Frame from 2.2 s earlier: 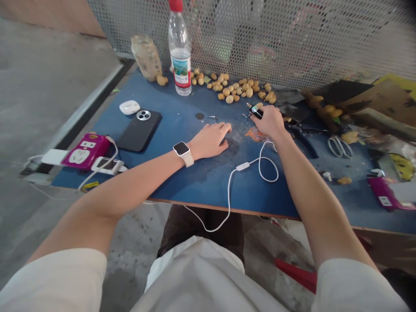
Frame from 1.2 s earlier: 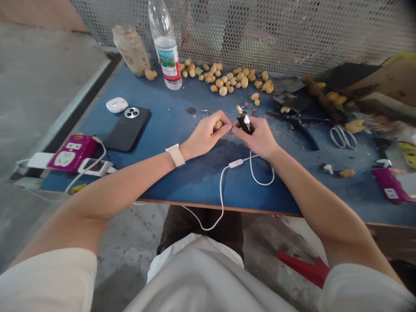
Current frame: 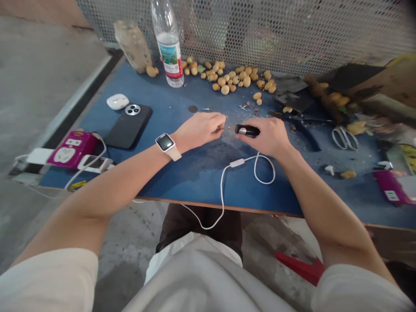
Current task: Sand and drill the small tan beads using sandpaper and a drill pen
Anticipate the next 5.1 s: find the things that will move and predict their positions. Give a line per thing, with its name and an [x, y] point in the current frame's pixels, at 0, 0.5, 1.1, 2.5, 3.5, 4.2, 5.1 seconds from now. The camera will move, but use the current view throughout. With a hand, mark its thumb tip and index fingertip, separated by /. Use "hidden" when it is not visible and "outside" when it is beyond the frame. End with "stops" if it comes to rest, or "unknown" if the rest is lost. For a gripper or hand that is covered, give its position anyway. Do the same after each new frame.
black corded drill pen: [248, 131] [247, 133] [245, 134] [245, 150] [259, 125] [249, 136] [243, 149]
left hand: [217, 129]/[218, 133] [216, 129]/[218, 133] [220, 131]/[219, 133] [216, 134]/[218, 129] [218, 132]/[225, 126] stops
right hand: [236, 134]/[239, 132] [233, 136]/[238, 135] [234, 136]/[238, 136] [229, 165]/[242, 163] [248, 119]/[249, 124] [234, 154]/[240, 143] [232, 167]/[236, 159]

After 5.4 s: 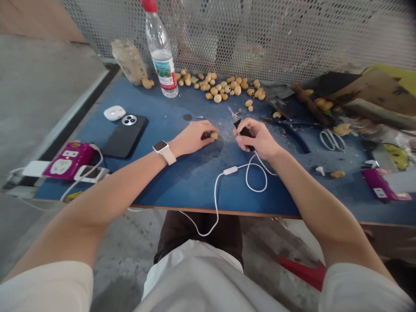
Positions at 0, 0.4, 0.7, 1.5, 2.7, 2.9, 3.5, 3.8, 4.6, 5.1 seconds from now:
black corded drill pen: [244, 133] [249, 126] [249, 127] [233, 152] [233, 152] [234, 151] [234, 152] [238, 148] [250, 134] [245, 136]
left hand: [211, 139]/[218, 135] [210, 140]/[215, 137] [211, 141]/[211, 137] [208, 140]/[209, 134] [208, 140]/[209, 134] [208, 140]/[209, 135] [209, 140]/[209, 135] [210, 140]/[209, 135] [211, 140]/[212, 135] [212, 140]/[215, 135]
right hand: [232, 141]/[237, 133] [232, 130]/[238, 119] [226, 138]/[236, 122] [225, 176]/[226, 158] [225, 172]/[226, 160] [225, 172]/[226, 159] [225, 172]/[226, 159] [228, 163]/[224, 153] [239, 124]/[229, 130] [230, 130]/[224, 137]

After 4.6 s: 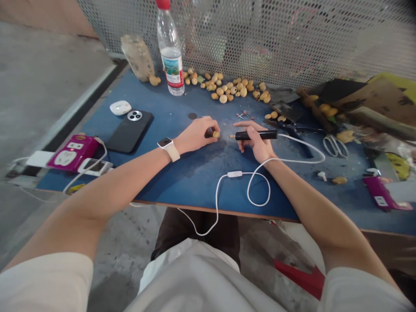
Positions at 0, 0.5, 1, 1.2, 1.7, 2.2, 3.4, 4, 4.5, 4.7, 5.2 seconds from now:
left hand: [215, 139]/[216, 135] [215, 140]/[219, 135] [216, 139]/[221, 135] stops
right hand: [246, 125]/[234, 130] [235, 130]/[228, 137] [229, 135]/[230, 137] stops

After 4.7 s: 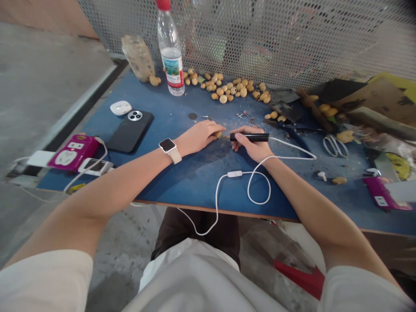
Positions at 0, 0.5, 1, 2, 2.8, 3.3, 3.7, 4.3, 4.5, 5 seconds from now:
black corded drill pen: [249, 137] [249, 136] [252, 136] [258, 134] [251, 135] [251, 135] [251, 136] [270, 122] [275, 120] [270, 124]
small tan bead: [219, 134] [219, 135] [219, 134] [219, 134] [219, 135] [220, 134] [219, 133] [234, 175] stops
left hand: [215, 135]/[224, 132] [216, 135]/[223, 135] [215, 135]/[223, 135] [215, 136]/[222, 135] [215, 136]/[221, 135] [215, 136]/[222, 135] [215, 135]/[221, 133] [232, 178]/[237, 182] [232, 180]/[236, 185] [230, 180]/[233, 185]
right hand: [230, 133]/[229, 137] [231, 133]/[229, 137] [232, 130]/[232, 136] [239, 125]/[237, 134] [232, 130]/[232, 137] [232, 130]/[231, 137] [232, 129]/[232, 136] [251, 118]/[253, 115] [260, 120]/[262, 113] [269, 122]/[261, 118]

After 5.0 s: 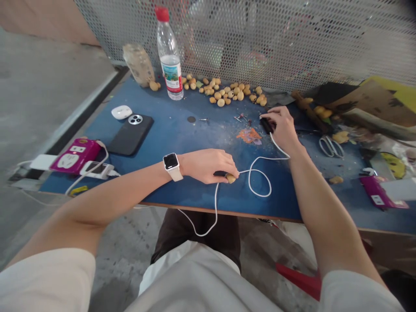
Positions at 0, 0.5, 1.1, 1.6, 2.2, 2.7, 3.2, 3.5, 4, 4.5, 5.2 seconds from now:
small tan bead: [231, 179] [230, 178] [231, 177] [233, 158] [218, 126] [215, 118] [218, 121] [226, 122] [229, 123] [229, 126] [227, 129]
dark blue cutting pliers: [291, 138] [291, 138] [295, 135] [298, 139] [242, 116] [226, 130] [229, 131] [232, 133] stops
left hand: [228, 181]/[231, 186] [227, 180]/[233, 184] [228, 180]/[234, 183] [232, 162]/[234, 160] [218, 132]/[217, 124] [222, 124]/[215, 114] [224, 128]/[223, 118] [223, 125]/[232, 126] [226, 123]/[232, 122] [227, 128]/[231, 124] [225, 129]/[228, 134]
right hand: [266, 124]/[258, 120] [284, 124]/[285, 120] [287, 135]/[297, 124] [290, 140]/[294, 136] [239, 126]/[239, 115] [225, 140]/[232, 128] [226, 142]/[232, 127] [226, 145]/[235, 125] [229, 143]/[238, 121] [230, 144]/[237, 121] [230, 147]/[234, 119]

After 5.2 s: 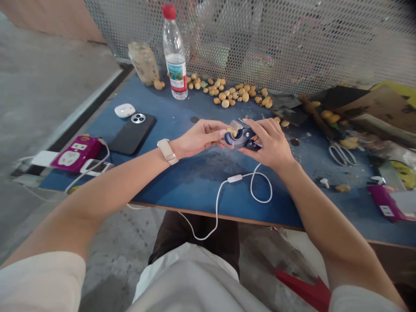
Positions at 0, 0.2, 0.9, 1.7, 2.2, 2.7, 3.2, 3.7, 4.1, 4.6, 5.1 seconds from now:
small tan bead: [231, 132] [232, 133] [227, 122] [223, 113] [224, 114] [223, 116] stops
left hand: [230, 132]/[233, 136] [232, 136]/[233, 138] [229, 130]/[226, 119] [227, 121]/[220, 109] [225, 121]/[225, 109] [227, 119]/[225, 111] [226, 118]/[222, 113] [225, 116]/[221, 113] [225, 115]/[220, 113] [226, 117]/[219, 114] [225, 119]/[218, 116]
right hand: [233, 149]/[238, 121] [236, 146]/[238, 123] [236, 143]/[242, 122] [228, 148]/[232, 134] stops

